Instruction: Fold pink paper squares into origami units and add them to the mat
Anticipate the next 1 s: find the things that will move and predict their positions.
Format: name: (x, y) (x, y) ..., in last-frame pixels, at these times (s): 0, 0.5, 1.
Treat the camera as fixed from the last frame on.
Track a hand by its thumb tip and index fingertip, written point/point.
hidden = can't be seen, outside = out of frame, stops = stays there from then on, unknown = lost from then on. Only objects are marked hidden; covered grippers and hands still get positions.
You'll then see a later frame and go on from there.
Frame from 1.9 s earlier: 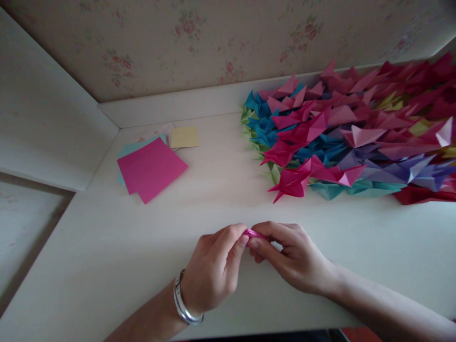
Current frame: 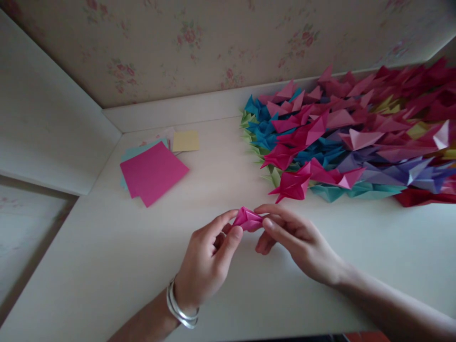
folded pink origami unit: (248, 220) (249, 233) (252, 236)
left hand: (240, 231)/(242, 215) (246, 238)/(252, 237) (242, 232)/(249, 235)
right hand: (262, 220)/(252, 216) (257, 235)/(249, 230) (259, 231)/(254, 234)

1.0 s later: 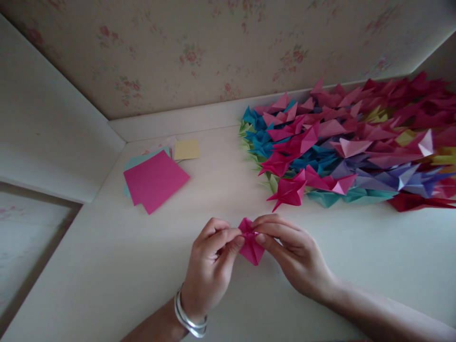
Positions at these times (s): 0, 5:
folded pink origami unit: (250, 241) (336, 165)

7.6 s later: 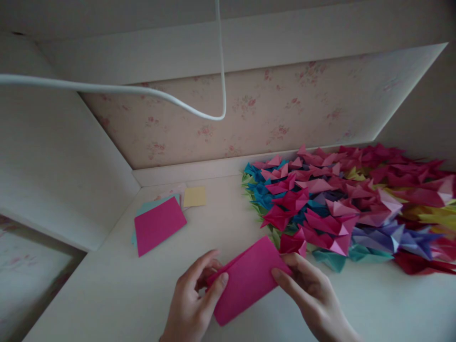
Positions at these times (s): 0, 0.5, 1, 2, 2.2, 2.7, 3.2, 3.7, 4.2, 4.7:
pink paper square: (247, 279) (247, 289) (247, 295) (248, 294) (248, 295) (248, 294) (249, 292) (247, 290) stops
left hand: (224, 275)/(222, 258) (240, 286)/(241, 262) (237, 285)/(243, 261) (236, 281)/(239, 259) (236, 281)/(240, 261) (236, 281)/(240, 261) (236, 280)/(241, 264) (233, 279)/(237, 260) (232, 280)/(238, 261) (228, 278)/(233, 258)
right hand: (274, 267)/(274, 276) (267, 266)/(261, 259) (264, 266)/(260, 255) (271, 257)/(265, 258) (270, 256)/(263, 255) (268, 255)/(256, 270) (267, 258)/(256, 270) (261, 262)/(253, 282) (263, 259)/(253, 281) (251, 277)/(249, 307)

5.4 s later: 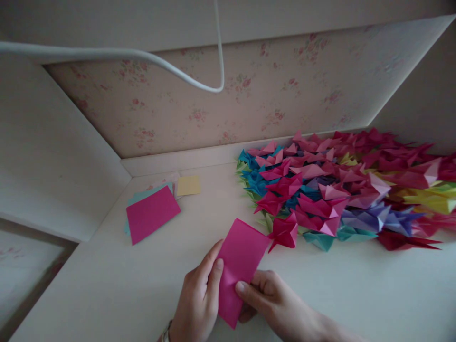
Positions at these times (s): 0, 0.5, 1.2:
left hand: (219, 261)/(225, 241) (223, 264)/(222, 240) (241, 281)/(243, 252)
right hand: (232, 287)/(232, 313) (227, 315)/(226, 337) (260, 241)/(259, 260)

